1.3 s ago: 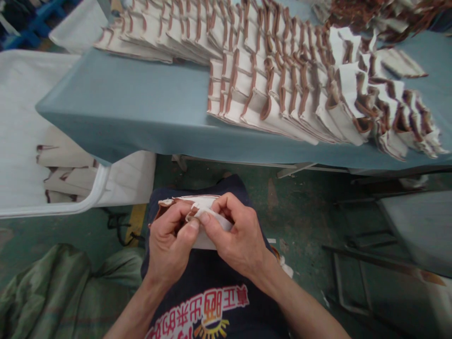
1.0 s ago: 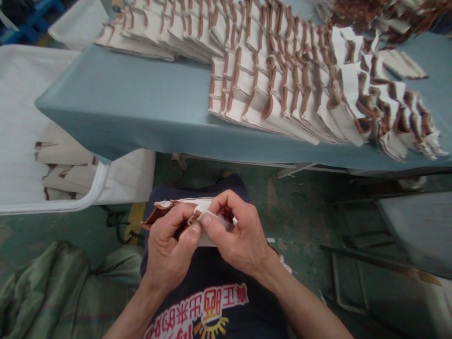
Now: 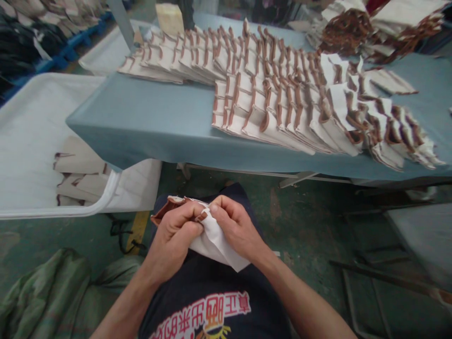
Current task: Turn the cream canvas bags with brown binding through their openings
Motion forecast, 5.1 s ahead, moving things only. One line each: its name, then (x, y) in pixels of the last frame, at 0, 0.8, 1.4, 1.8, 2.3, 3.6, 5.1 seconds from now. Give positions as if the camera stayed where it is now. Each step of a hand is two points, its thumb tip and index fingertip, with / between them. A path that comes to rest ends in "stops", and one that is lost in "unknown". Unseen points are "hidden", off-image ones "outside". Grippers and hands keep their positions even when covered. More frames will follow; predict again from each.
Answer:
cream canvas bag with brown binding: (198, 232) (207, 252) (206, 254) (213, 249) (214, 256) (220, 256) (225, 242)
white fabric strip: (220, 243) (214, 283) (212, 274) (219, 273) (223, 281) (217, 304) hidden
left hand: (200, 227)/(200, 237) (189, 226)/(194, 241) (186, 228)/(197, 229) (189, 232)/(208, 229) (190, 240)/(205, 230) (195, 251)/(167, 278) (215, 210)/(210, 229)
right hand: (208, 204)/(217, 219) (201, 228)/(216, 225) (206, 226)/(215, 227) (203, 230)/(212, 231) (214, 236)/(214, 237) (219, 240)/(228, 221) (219, 225)/(233, 213)

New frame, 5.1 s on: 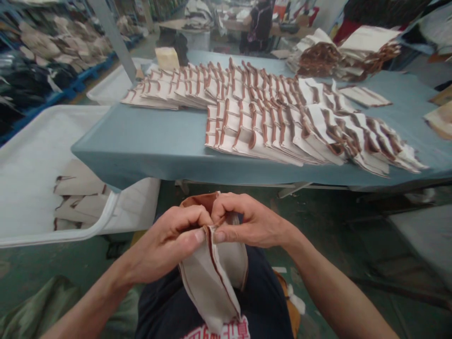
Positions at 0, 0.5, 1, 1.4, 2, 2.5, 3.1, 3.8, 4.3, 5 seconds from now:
cream canvas bag with brown binding: (213, 260) (207, 268) (198, 272) (200, 277) (203, 274) (201, 276) (197, 276) (198, 282) (186, 285) (179, 282)
left hand: (204, 229)/(200, 247) (191, 233)/(198, 252) (183, 239)/(195, 253) (182, 246)/(194, 261) (174, 229)/(189, 232) (184, 237)/(194, 241) (182, 241)/(193, 245) (174, 246)/(175, 262) (177, 252)/(178, 268) (181, 245)/(183, 255)
right hand: (206, 243)/(222, 231) (200, 246)/(219, 240) (202, 232)/(207, 234) (196, 241)/(210, 241) (201, 236)/(209, 243) (191, 245)/(203, 245) (181, 247)/(196, 248) (182, 255)/(196, 259) (191, 249)/(203, 261) (179, 236)/(203, 246)

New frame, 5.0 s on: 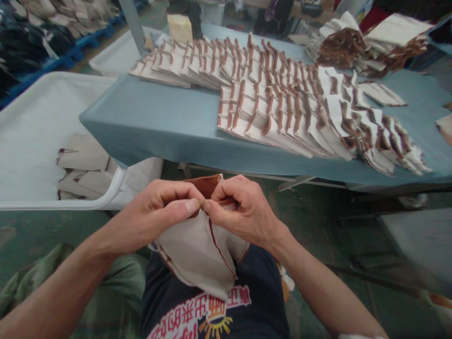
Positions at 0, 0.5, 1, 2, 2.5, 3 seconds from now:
cream canvas bag with brown binding: (201, 241) (206, 245) (210, 242) (219, 237) (214, 234) (213, 238)
left hand: (203, 209)/(202, 220) (204, 217)/(197, 228) (201, 210)/(206, 219) (222, 208)/(203, 213) (206, 208)/(202, 213) (200, 203)/(197, 215)
right hand: (201, 201)/(222, 214) (205, 200)/(227, 219) (215, 211)/(219, 216) (216, 211)/(225, 204) (209, 205)/(220, 203) (211, 204)/(209, 205)

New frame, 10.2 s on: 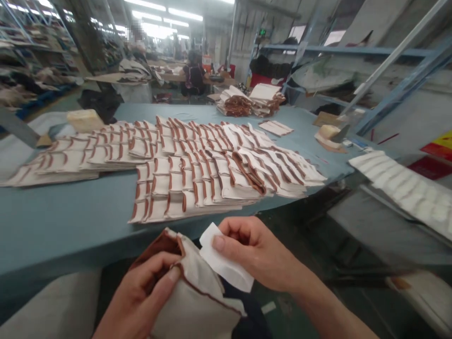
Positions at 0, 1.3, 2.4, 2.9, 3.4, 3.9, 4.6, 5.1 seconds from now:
cream canvas bag with brown binding: (191, 292) outside outside outside outside outside outside outside
white fabric strip: (226, 258) outside outside outside outside outside outside outside
left hand: (184, 267)/(185, 278) outside outside outside outside outside outside outside
right hand: (202, 241)/(219, 252) outside outside outside outside outside outside outside

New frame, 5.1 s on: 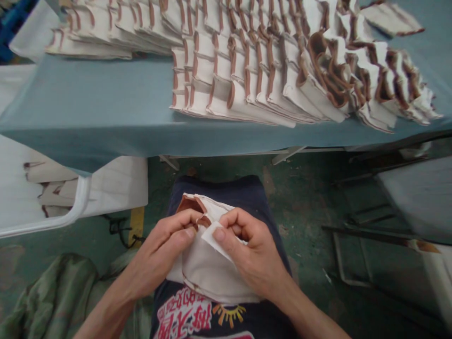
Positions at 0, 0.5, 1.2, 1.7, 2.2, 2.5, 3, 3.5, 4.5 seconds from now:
cream canvas bag with brown binding: (210, 256) (215, 254) (221, 254) (231, 252) (237, 254) (232, 262) (232, 262) (234, 263) (224, 244)
white fabric strip: (216, 239) (220, 234) (228, 232) (245, 258) (256, 261) (243, 269) (236, 270) (237, 270) (211, 252)
left hand: (199, 225)/(206, 239) (201, 222)/(210, 238) (211, 228)/(215, 240) (220, 228)/(228, 246) (234, 226)/(241, 244) (221, 226)/(232, 234) (212, 224)/(238, 229) (207, 223)/(230, 214) (182, 211)/(164, 230)
right hand: (209, 228)/(220, 238) (213, 222)/(223, 231) (216, 224)/(226, 232) (227, 226)/(238, 225) (276, 224)/(254, 199) (232, 229)/(244, 226) (223, 243)/(250, 235) (241, 232)/(251, 244) (256, 239)/(272, 238)

